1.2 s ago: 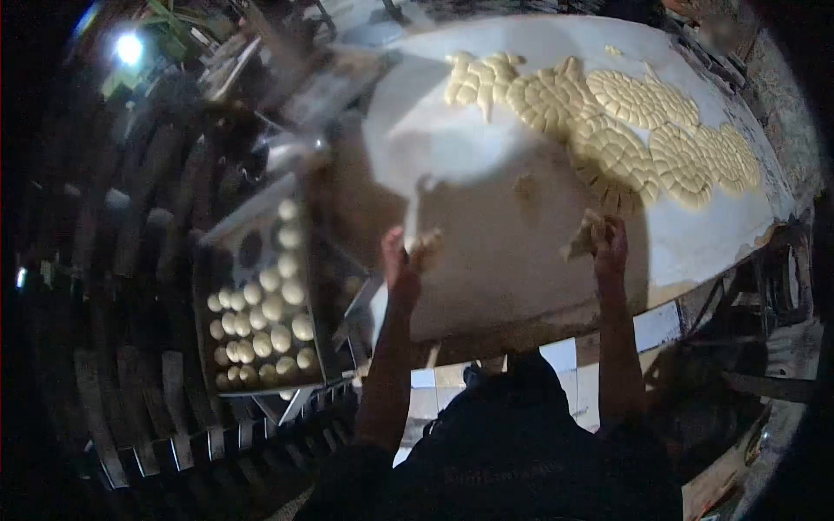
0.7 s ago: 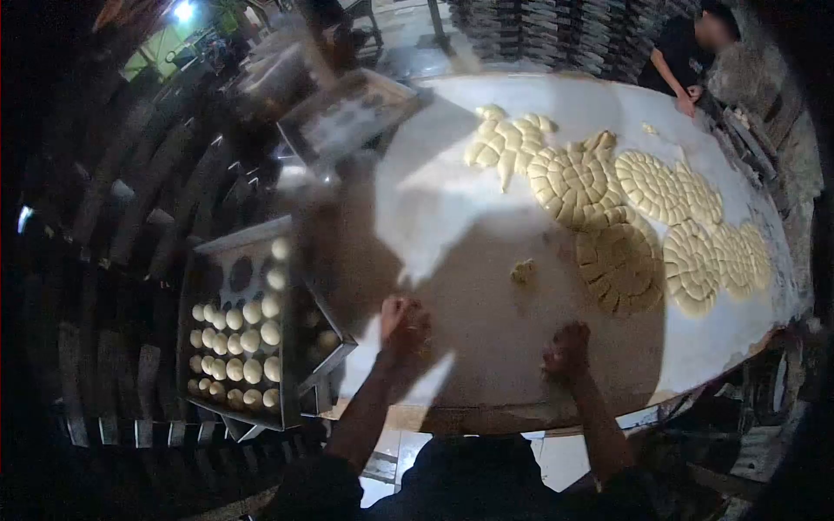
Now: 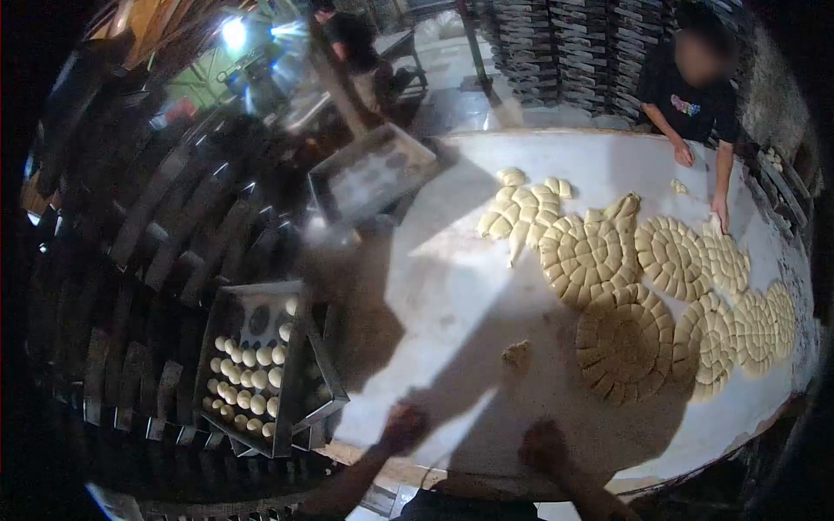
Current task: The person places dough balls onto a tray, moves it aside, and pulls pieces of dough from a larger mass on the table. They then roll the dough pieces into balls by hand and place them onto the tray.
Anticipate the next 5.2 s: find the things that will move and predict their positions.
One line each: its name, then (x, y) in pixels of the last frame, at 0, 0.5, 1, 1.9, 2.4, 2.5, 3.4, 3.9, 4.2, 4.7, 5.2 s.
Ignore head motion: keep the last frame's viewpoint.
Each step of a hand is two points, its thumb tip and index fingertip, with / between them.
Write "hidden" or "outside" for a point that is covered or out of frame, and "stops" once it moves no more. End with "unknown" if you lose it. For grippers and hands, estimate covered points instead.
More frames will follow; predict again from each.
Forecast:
dough ball: (409, 429) (384, 405) (383, 423) (406, 444) (424, 421) (404, 442) (261, 339) (267, 333) stops
dough ball: (540, 447) (553, 412) (516, 423) (528, 368) (521, 430) (539, 439) (312, 329) (288, 316) (277, 309) stops
piece of dough: hidden hidden hidden hidden hidden hidden hidden hidden (494, 220) (504, 223) (444, 288)
left hand: (428, 407)/(428, 403) (402, 396)/(403, 394) (399, 415)/(403, 404) (422, 434)/(416, 421) (427, 405)/(422, 393) (411, 418)/(410, 403) (271, 336)/(261, 314) (339, 312)/(351, 269) (477, 226)/(476, 224) (504, 206)/(502, 211) (415, 299)/(410, 298)
right hand: (517, 439)/(527, 422) (533, 405)/(542, 394) (491, 418)/(494, 417) (510, 373)/(521, 363) (502, 420)/(510, 410) (517, 428)/(525, 418) (276, 335)/(281, 319) (417, 322)/(421, 317) (536, 432)/(541, 425) (557, 412)/(563, 411) (543, 411)/(550, 409)

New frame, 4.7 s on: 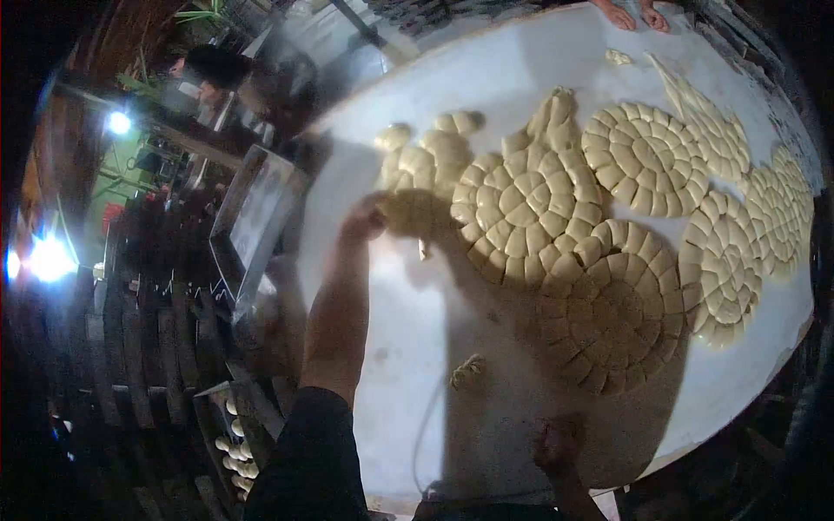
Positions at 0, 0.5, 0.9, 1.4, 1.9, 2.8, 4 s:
piece of dough: (395, 210) (351, 331) (381, 279) (384, 415) (400, 483) (420, 470) (435, 501)
piece of dough: hidden hidden (480, 433) (532, 463) (537, 486) (539, 449) (454, 513)
left hand: (386, 189)/(387, 195) (328, 358)/(328, 351) (399, 305)/(383, 292) (394, 397)/(394, 389) (414, 473)/(403, 463) (433, 456)/(429, 452) (445, 506)/(448, 497)
right hand: (541, 427)/(549, 423) (516, 445)/(527, 435) (471, 443)/(476, 426) (521, 458)/(535, 444) (525, 474)/(533, 467) (519, 442)/(522, 431) (436, 502)/(453, 498)

